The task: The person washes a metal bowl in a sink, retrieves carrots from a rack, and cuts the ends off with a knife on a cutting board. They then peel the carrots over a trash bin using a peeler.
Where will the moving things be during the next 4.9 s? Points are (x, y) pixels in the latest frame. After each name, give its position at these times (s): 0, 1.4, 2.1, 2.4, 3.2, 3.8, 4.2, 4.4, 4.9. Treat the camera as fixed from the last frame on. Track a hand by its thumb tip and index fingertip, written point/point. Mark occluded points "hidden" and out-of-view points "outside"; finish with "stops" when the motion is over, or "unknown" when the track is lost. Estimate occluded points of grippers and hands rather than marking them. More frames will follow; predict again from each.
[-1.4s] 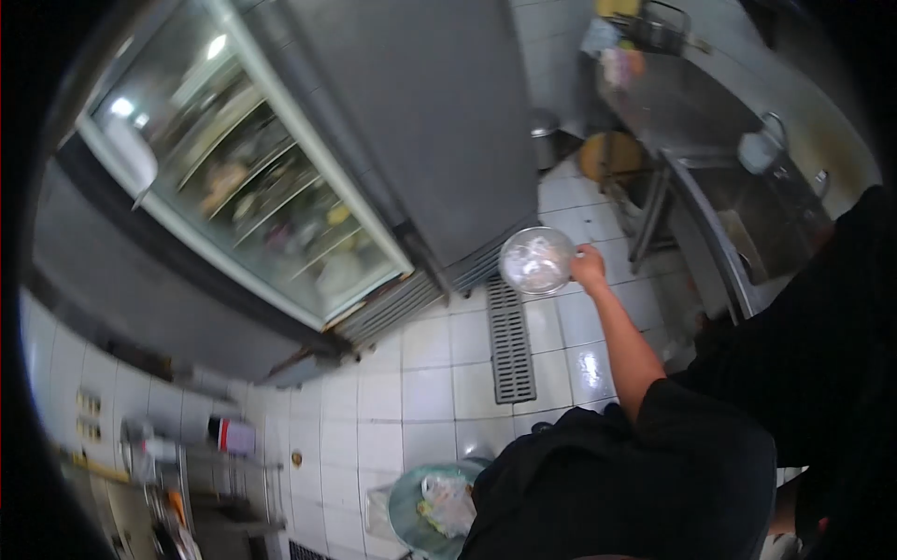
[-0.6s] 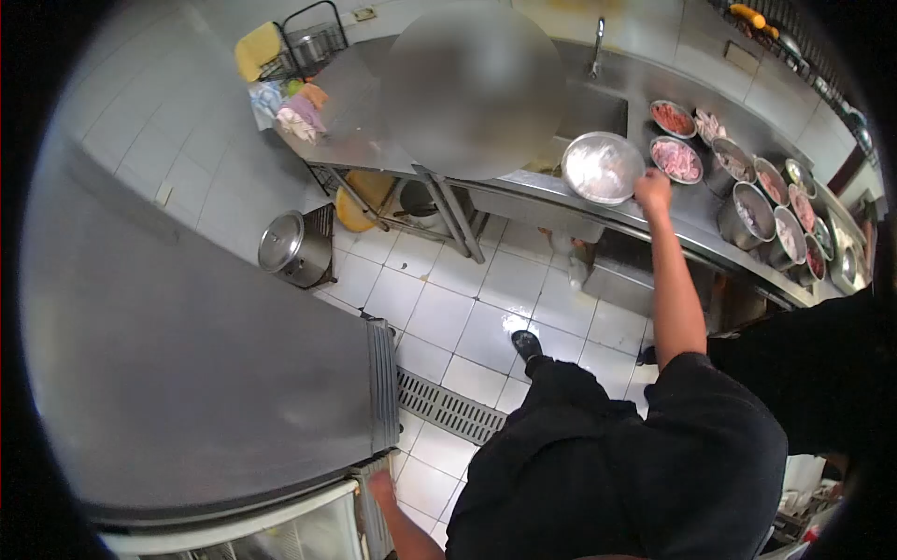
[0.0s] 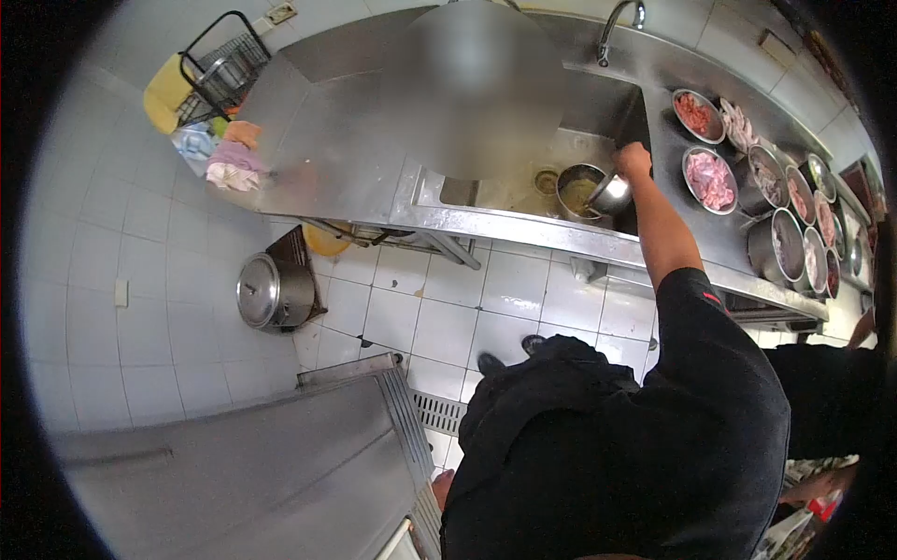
shallow metal bowl: (611, 193) hidden (572, 180) stops
slender carrot: hidden hidden hidden hidden hidden hidden hidden (223, 135) (195, 155)
left hand: (453, 470)/(454, 470) (204, 210)/(202, 210) (196, 170)/(193, 167) (199, 162)/(198, 158) (208, 129)/(207, 124) (197, 142)/(200, 142) (196, 156)/(201, 154) (197, 157)/(200, 151) (191, 162)/(199, 148)
right hand: (624, 153)/(627, 152) (345, 101)/(349, 93) (209, 139)/(206, 136) (217, 142)/(214, 127) (244, 109)/(253, 109) (217, 130)/(222, 123) (243, 126)/(249, 115) (223, 133)/(224, 123) (193, 150)/(199, 138)

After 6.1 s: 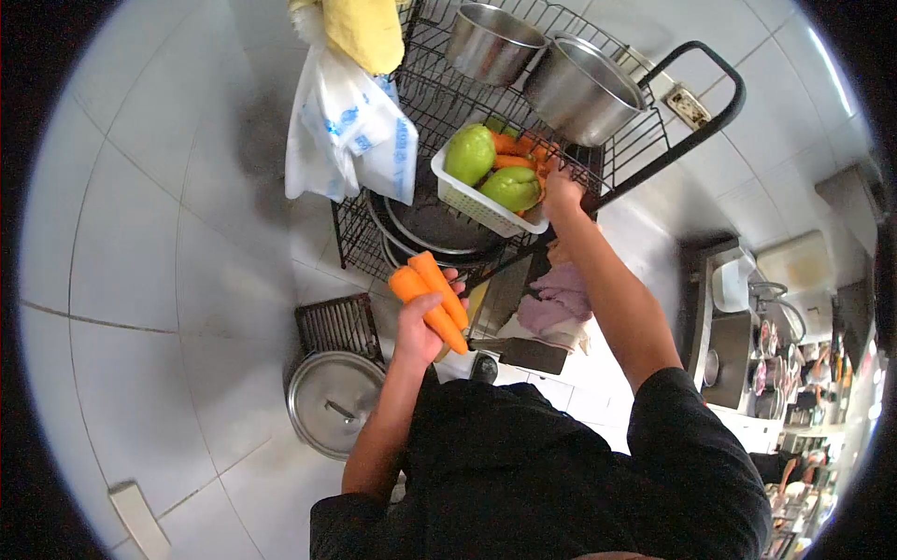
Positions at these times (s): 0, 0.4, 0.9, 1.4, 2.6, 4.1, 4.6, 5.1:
long carrot: (429, 309) (460, 259) (438, 266) (400, 309) (682, 413) (771, 469) (782, 434) (785, 421)
slender carrot: (439, 288) (472, 240) (439, 219) (397, 260) hidden (779, 464) (787, 426) (790, 409)
carrot with dark marks: (540, 157) (540, 179) (463, 254) (432, 300) (681, 420) (771, 475) (782, 439) (786, 423)
thick tapered carrot: hidden hidden hidden (517, 151) (714, 407) (773, 478) (784, 438) (790, 418)
left hand: (437, 297)/(441, 270) (469, 236)/(469, 221) (445, 248)/(449, 218) (419, 303)/(406, 251) (690, 414)/(692, 380) (778, 469)/(772, 474) (785, 437)/(784, 429) (789, 423)/(788, 411)
right hand: (543, 161)/(552, 162) (553, 199)/(563, 202) (529, 188)/(540, 184) (517, 152)/(528, 154) (736, 409)/(745, 380) (607, 550)/(603, 553) (744, 456)/(743, 453) (735, 444)/(734, 448)

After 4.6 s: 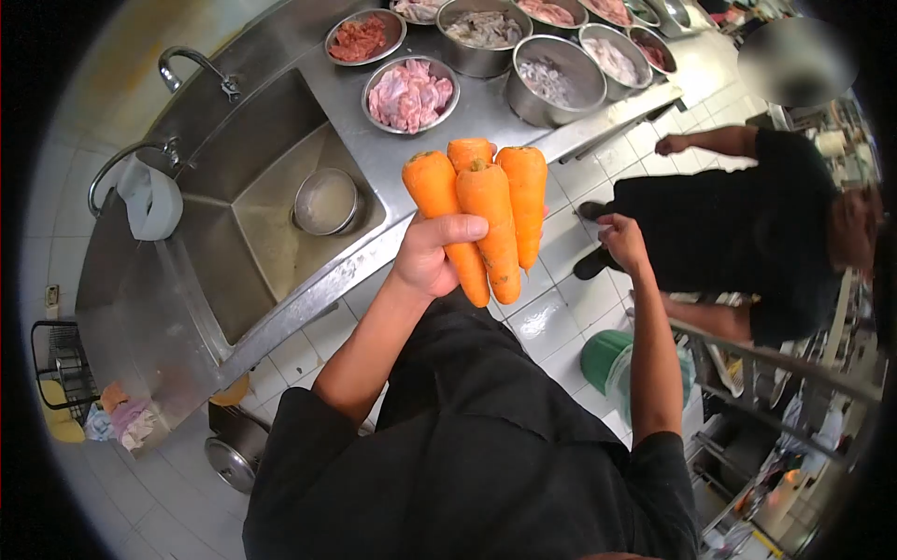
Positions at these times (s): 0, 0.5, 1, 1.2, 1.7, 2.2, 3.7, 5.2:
long carrot: (447, 224) (438, 154) (561, 99) (667, 70) (791, 127) (789, 112) (799, 84) (824, 166)
slender carrot: (472, 157) (429, 110) (530, 98) (620, 70) (763, 108) (768, 98) hidden hidden
carrot with dark marks: (491, 228) (481, 163) (572, 140) (646, 119) (763, 139) (769, 119) (788, 84) (821, 174)
thick tapered carrot: (524, 202) (497, 131) (572, 119) (640, 109) (757, 135) (764, 119) (785, 87) hidden
left hand: (480, 223)/(508, 161) (469, 134)/(464, 90) (609, 115)/(559, 59) (695, 95)/(660, 49) (798, 134)/(788, 116) (794, 112)/(789, 110) (803, 85)/(800, 89) (822, 164)/(828, 169)
right hand: (606, 234)/(600, 226) (603, 197)/(607, 203) (624, 215)/(621, 216) (642, 235)/(639, 237) (699, 264)/(697, 269) (764, 207)/(762, 209) (778, 164)/(776, 166) (819, 176)/(822, 181)

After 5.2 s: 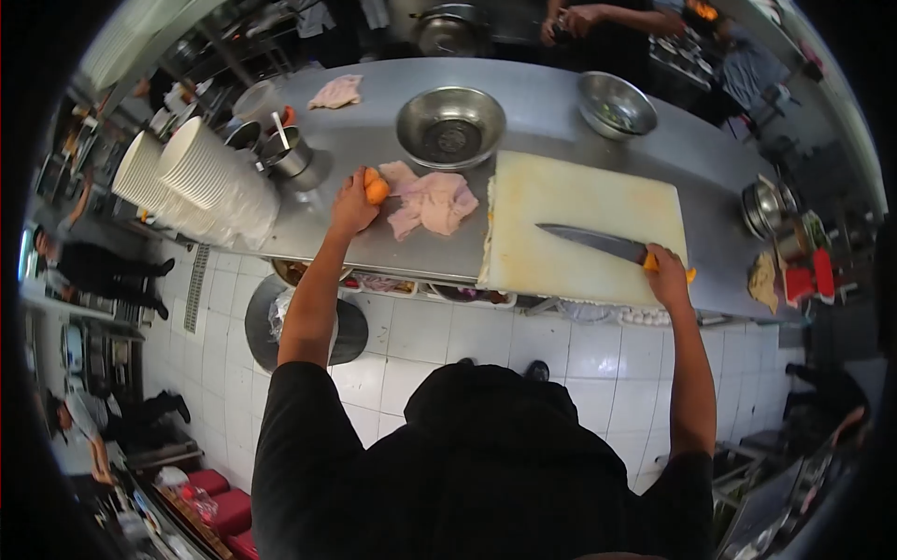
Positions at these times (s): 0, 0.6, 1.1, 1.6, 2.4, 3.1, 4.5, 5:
long carrot: (376, 192) (378, 200) (539, 257) (544, 255) (545, 254) (309, 223) stops
slender carrot: hidden (369, 175) (347, 199) stops
carrot with dark marks: (371, 178) (375, 175) (363, 205) (363, 205) (363, 205) (363, 205) (371, 196) (369, 198)
yellow-handled knife: (617, 248) (620, 277) (625, 301) (622, 317) (590, 281) stops
left hand: (374, 201)/(361, 166) (396, 213)/(374, 178) (557, 264)/(550, 240) (559, 262)/(558, 242) (556, 261)/(555, 240) (315, 219)/(302, 212) (374, 208)/(363, 199) (370, 200)/(358, 184)
right hand: (652, 271)/(650, 247) (649, 314)/(647, 284) (638, 330)/(641, 321) (637, 348)/(640, 341) (595, 299)/(598, 295) (587, 297)/(589, 292) stops

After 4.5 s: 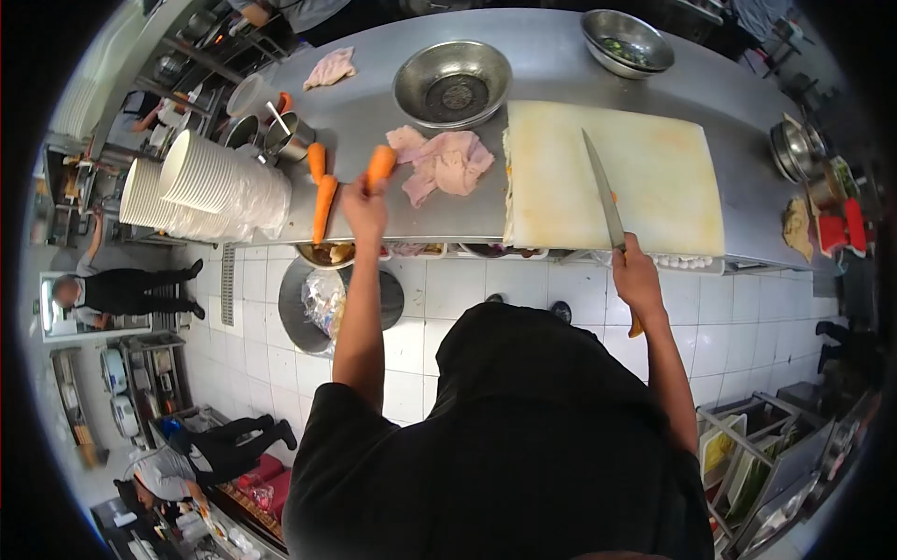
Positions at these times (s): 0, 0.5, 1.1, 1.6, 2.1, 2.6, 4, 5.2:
carrot with dark marks: (378, 168) (378, 170) (547, 206) (569, 208) (566, 209) (375, 190) (368, 193) (368, 193)
thick tapered carrot: (317, 160) (317, 160) (317, 160) (317, 160) (317, 160) (317, 160) (549, 203) (458, 187)
yellow-handled knife: (615, 230) (615, 231) (616, 227) (602, 226) (593, 215) (596, 213) (597, 213) (636, 183)
left hand: (383, 180)/(372, 172) (380, 171)/(365, 157) (543, 216)/(547, 191) (568, 221)/(576, 198) (563, 222)/(570, 197) (387, 195)/(370, 185) (547, 216)/(551, 187) (465, 200)/(451, 175)
right hand: (619, 252)/(622, 243) (618, 252)/(622, 242) (621, 254)/(627, 246) (610, 252)/(617, 247) (598, 233)/(602, 219) (597, 233)/(601, 225) (597, 236)/(605, 228) (632, 200)/(641, 193)

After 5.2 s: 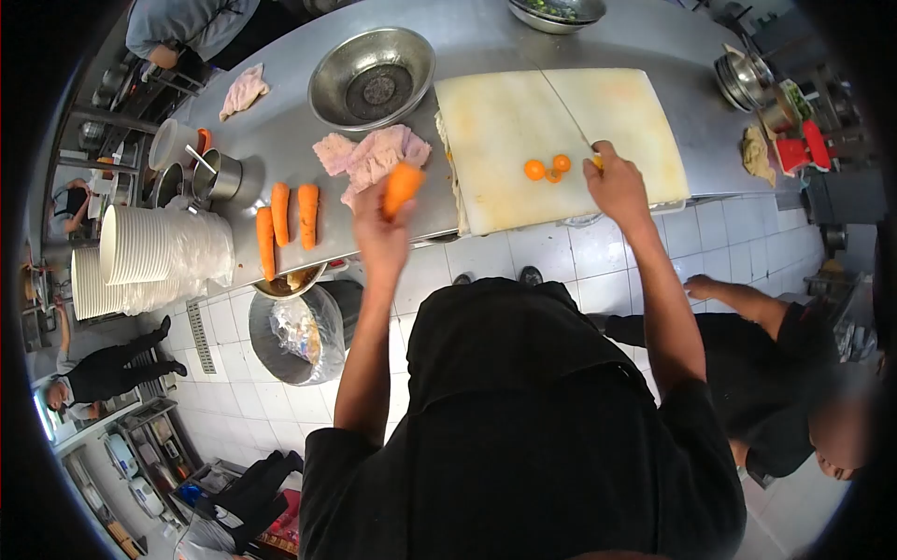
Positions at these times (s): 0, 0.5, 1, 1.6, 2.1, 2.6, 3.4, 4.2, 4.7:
thick tapered carrot: (399, 190) (245, 228) (244, 228) (291, 366) (242, 401) (205, 410) (209, 421) (190, 438) (193, 417)
carrot end pieces: (548, 168) hidden hidden (554, 157) (303, 268) (279, 334) (279, 334) (279, 334) hidden
peeler on a multicolored cord: hidden hidden hidden hidden hidden hidden hidden (148, 315) (234, 395)
left hand: (409, 203)/(388, 181) (253, 229)/(234, 219) (250, 232)/(229, 224) (281, 361)/(279, 353) (234, 402)/(231, 395) (192, 412)/(194, 406) (202, 428)/(206, 423) (186, 439)/(186, 432) (186, 417)/(190, 411)
right hand: (587, 164)/(595, 155) (527, 181)/(527, 160) (550, 188)/(546, 177) (496, 163)/(506, 154) (197, 349)/(194, 345) (201, 349)/(196, 343) (105, 301)/(102, 277) (143, 319)/(145, 316) (219, 388)/(226, 385)

